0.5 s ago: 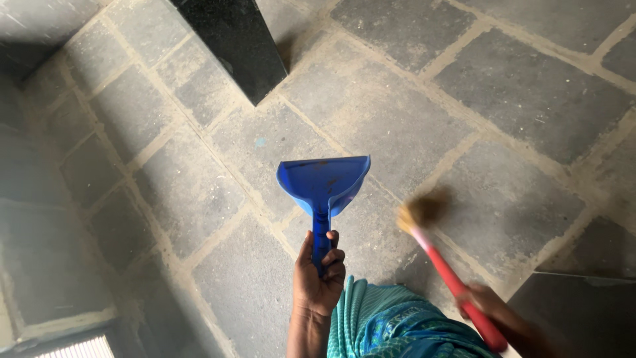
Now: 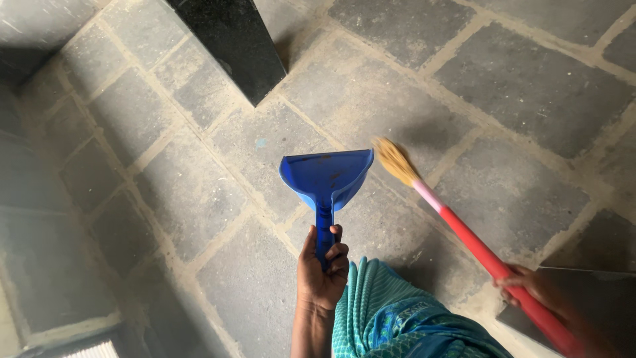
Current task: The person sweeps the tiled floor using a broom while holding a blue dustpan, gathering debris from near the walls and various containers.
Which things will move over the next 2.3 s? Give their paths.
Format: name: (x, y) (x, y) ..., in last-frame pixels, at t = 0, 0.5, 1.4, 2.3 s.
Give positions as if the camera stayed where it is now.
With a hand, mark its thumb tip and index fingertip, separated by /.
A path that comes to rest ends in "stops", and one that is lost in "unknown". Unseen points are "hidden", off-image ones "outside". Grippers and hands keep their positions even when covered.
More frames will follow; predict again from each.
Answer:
blue plastic dustpan: (326, 185) (298, 178) (293, 161) (330, 149)
grass broom with red handle: (452, 221) (388, 242) (397, 244) (487, 248)
left hand: (311, 228)/(328, 226) (285, 216)/(301, 216) (277, 199)/(294, 198) (312, 187)/(328, 186)
right hand: (496, 280)/(489, 277) (412, 275)/(412, 275) (428, 282)/(429, 284) (487, 279)/(485, 284)

